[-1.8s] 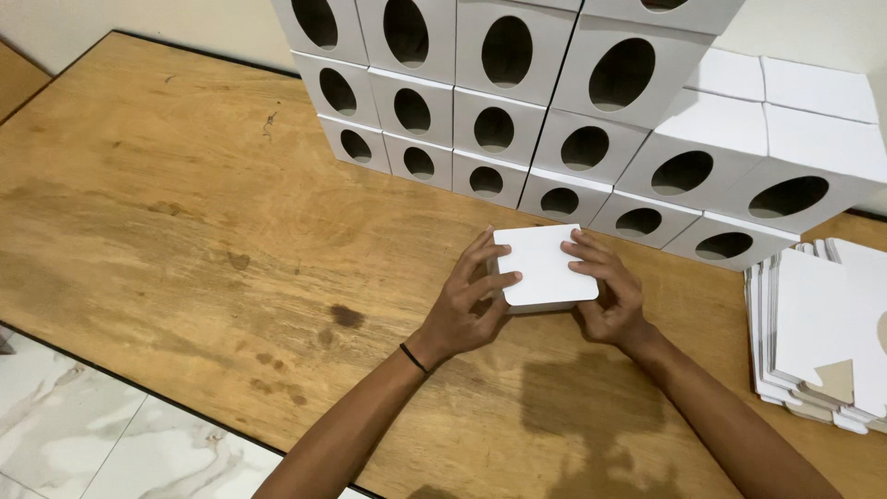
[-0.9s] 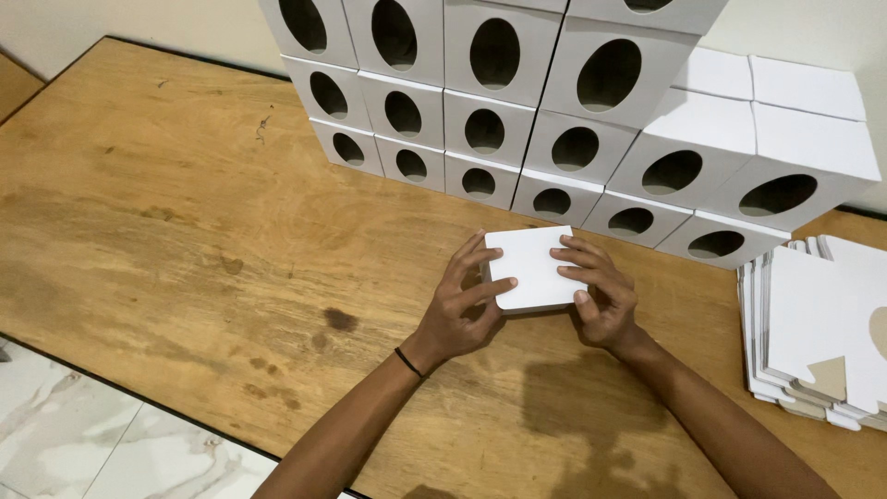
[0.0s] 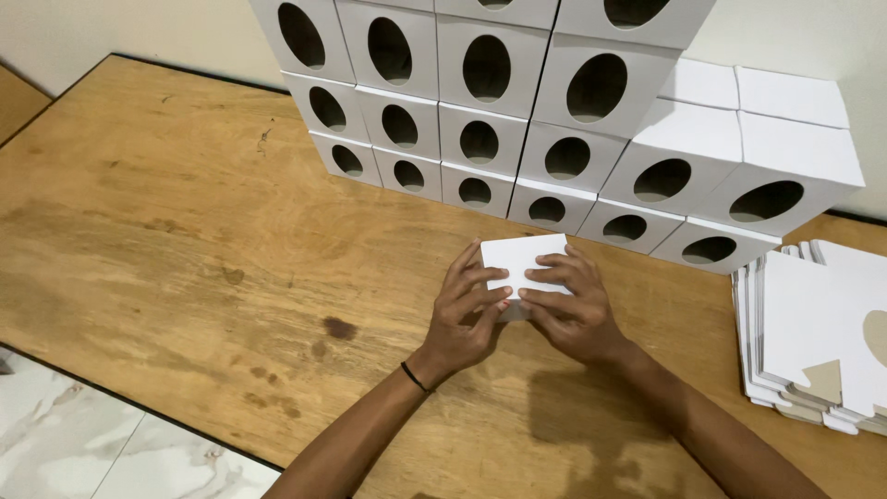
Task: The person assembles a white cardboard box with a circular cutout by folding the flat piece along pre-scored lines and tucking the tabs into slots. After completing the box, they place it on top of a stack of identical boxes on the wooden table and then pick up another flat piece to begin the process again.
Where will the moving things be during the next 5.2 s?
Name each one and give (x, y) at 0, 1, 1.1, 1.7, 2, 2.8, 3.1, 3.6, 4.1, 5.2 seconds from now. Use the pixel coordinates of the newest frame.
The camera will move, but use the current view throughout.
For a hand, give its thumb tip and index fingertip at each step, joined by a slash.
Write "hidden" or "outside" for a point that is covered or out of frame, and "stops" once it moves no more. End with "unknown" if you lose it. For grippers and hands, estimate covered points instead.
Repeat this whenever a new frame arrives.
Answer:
left hand: (508, 301)/(513, 296) (513, 304)/(514, 296) (513, 303)/(516, 297) (527, 310)/(517, 300) (520, 299)/(522, 298) (513, 296)/(518, 293) (523, 320)/(476, 234) (513, 319)/(494, 251) (516, 320)/(491, 246) (517, 322)/(507, 260)
right hand: (522, 303)/(520, 295) (518, 299)/(519, 294) (522, 299)/(523, 291) (534, 297)/(539, 293) (553, 297)/(551, 284) (573, 292)/(563, 282) (571, 295)/(564, 286) (536, 311)/(535, 301) (540, 304)/(533, 292) (554, 310)/(533, 308)

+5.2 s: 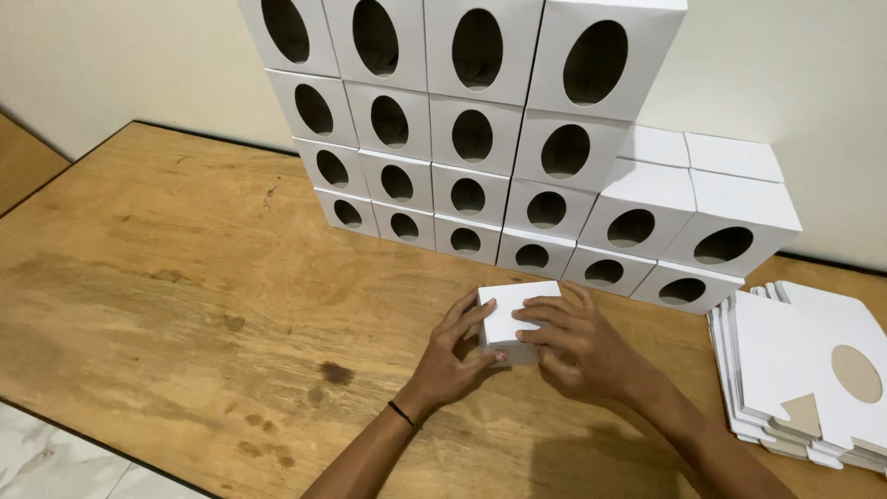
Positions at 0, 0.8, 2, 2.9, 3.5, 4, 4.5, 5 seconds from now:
white cardboard box with oval cutout: (521, 322) (521, 325) (535, 335) (542, 336) (529, 340) (524, 334) (534, 332) (609, 301)
left hand: (507, 358)/(495, 300) (506, 357)/(501, 306) (500, 349)/(517, 340) (522, 378)/(503, 322) (523, 415)/(516, 318) (491, 344)/(496, 306) (484, 326)/(493, 305) (517, 370)/(508, 309)
right hand: (541, 346)/(521, 344) (535, 353)/(528, 350) (549, 363)/(558, 312) (571, 353)/(582, 293) (548, 414)/(560, 343) (551, 358)/(577, 297) (555, 363)/(572, 318) (648, 339)/(660, 296)

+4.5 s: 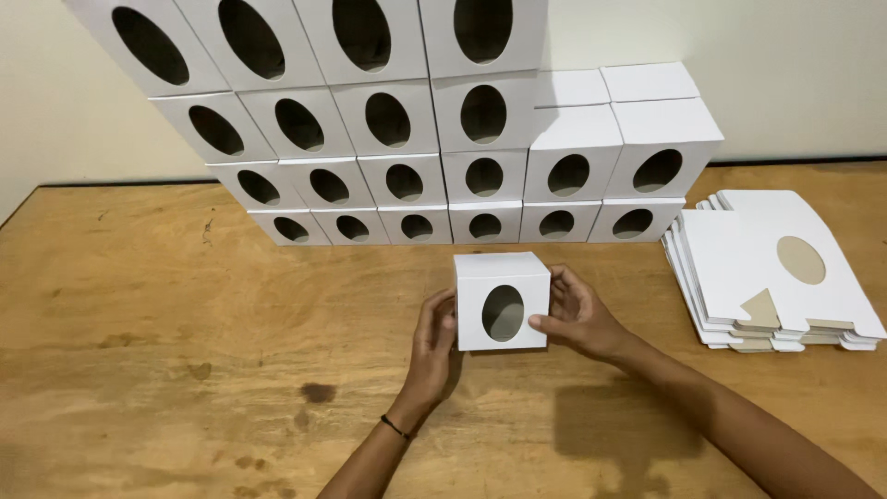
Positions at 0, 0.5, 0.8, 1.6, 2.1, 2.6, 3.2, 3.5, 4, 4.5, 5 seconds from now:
white cardboard box with oval cutout: (502, 302) (567, 254) (648, 99) (583, 50) (582, 50) (575, 64) stops
flat white box blank with oval cutout: (772, 261) (772, 261) (772, 261) (772, 261) (772, 261) (772, 261) (798, 275) (797, 271) (783, 284) (710, 292) (590, 286)
left hand: (448, 310)/(454, 287) (487, 345)/(467, 287) (482, 341)/(472, 291) (485, 342)/(476, 292) (486, 342)/(477, 293) (501, 349)/(512, 340) (682, 324)/(690, 308) (688, 317)/(685, 271) (673, 304)/(677, 278) (615, 320)/(624, 297) (545, 353)/(560, 332)
right hand: (526, 327)/(534, 279) (603, 283)/(607, 238) (680, 132)/(712, 83) (611, 76)/(625, 12) (603, 78)/(626, 17) (650, 234)/(667, 174) (821, 312)/(880, 297) (824, 305)/(866, 307) (864, 326)/(849, 321) (807, 347)/(825, 395) (552, 381)/(612, 291)

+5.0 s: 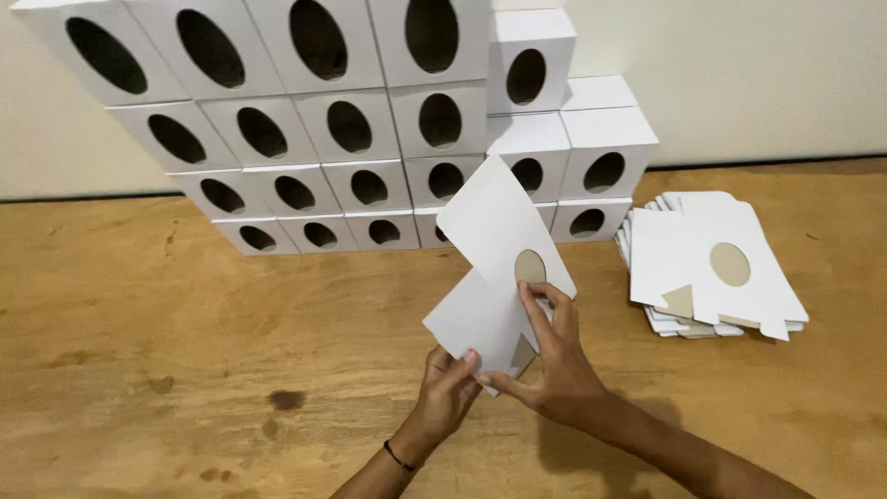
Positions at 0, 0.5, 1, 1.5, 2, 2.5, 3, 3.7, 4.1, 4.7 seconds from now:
flat white box blank with oval cutout: (499, 280) (466, 352) (459, 348) (457, 342) (430, 330) (444, 349) (442, 356) (434, 338) (444, 366) (494, 417)
left hand: (473, 353)/(486, 330) (452, 422)/(429, 316) (448, 409)/(430, 331) (473, 420)/(430, 334) (407, 385)/(423, 335) (406, 354)/(439, 352) (392, 353)/(416, 377) (394, 351)/(416, 333) (396, 346)/(423, 350) (445, 360)/(443, 385)
right hand: (485, 378)/(521, 281) (516, 453)/(489, 361) (518, 423)/(474, 360) (510, 371)/(479, 332) (485, 342)/(485, 320) (483, 322)/(487, 322) (498, 293)/(547, 305) (506, 281)/(549, 307) (547, 316)/(556, 330) (452, 346)/(461, 357)

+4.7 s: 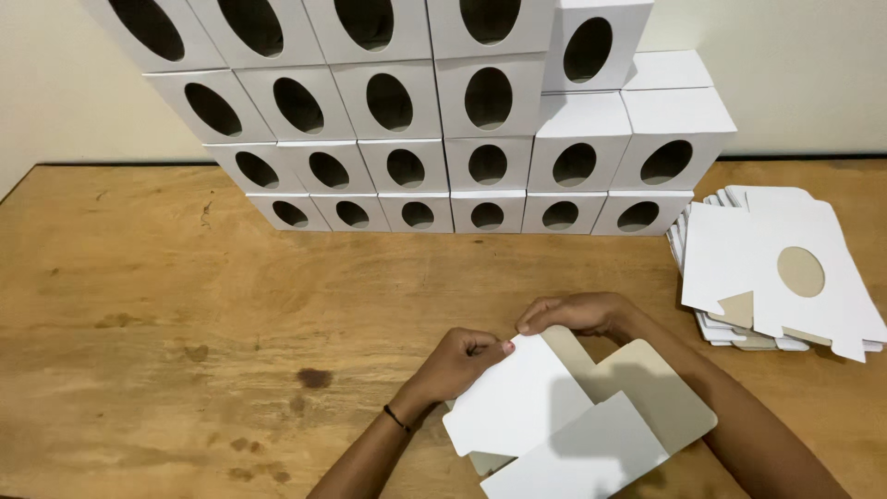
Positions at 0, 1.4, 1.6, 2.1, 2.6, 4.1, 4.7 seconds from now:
flat white box blank with oval cutout: (571, 420) (532, 429) (529, 433) (533, 429) (531, 426) (530, 413) (550, 407)
left hand: (509, 345)/(502, 369) (505, 343)/(488, 363) (503, 345)/(494, 362) (498, 335)/(489, 357) (497, 334)/(485, 354) (487, 323)/(476, 343) (448, 333)/(488, 332)
right hand: (518, 332)/(524, 346) (510, 344)/(521, 356) (512, 345)/(520, 358) (510, 346)/(521, 357) (514, 339)/(533, 350) (528, 314)/(554, 330) (532, 309)/(533, 316)

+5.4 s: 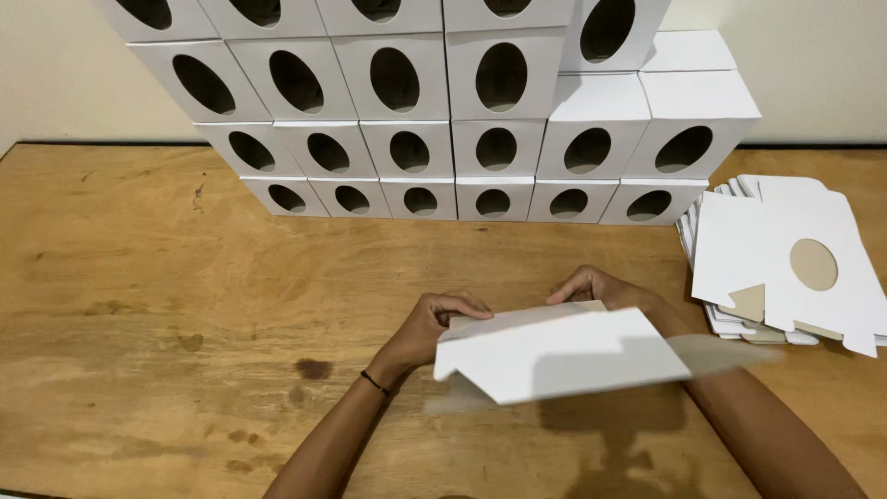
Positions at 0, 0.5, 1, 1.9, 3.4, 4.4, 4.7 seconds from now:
flat white box blank with oval cutout: (561, 356) (516, 256) (556, 330) (564, 409) (561, 434) (553, 425) (548, 420)
left hand: (485, 340)/(489, 316) (488, 337)/(479, 282) (479, 381)/(475, 370) (452, 287)/(496, 313) (503, 348)/(499, 369) (498, 339)/(498, 358) (494, 334)/(492, 356)
right hand: (571, 326)/(544, 302) (551, 316)/(539, 310) (613, 231)/(571, 255) (543, 327)/(530, 328) (513, 356)/(524, 364) (520, 336)/(544, 348) (518, 333)/(553, 340)

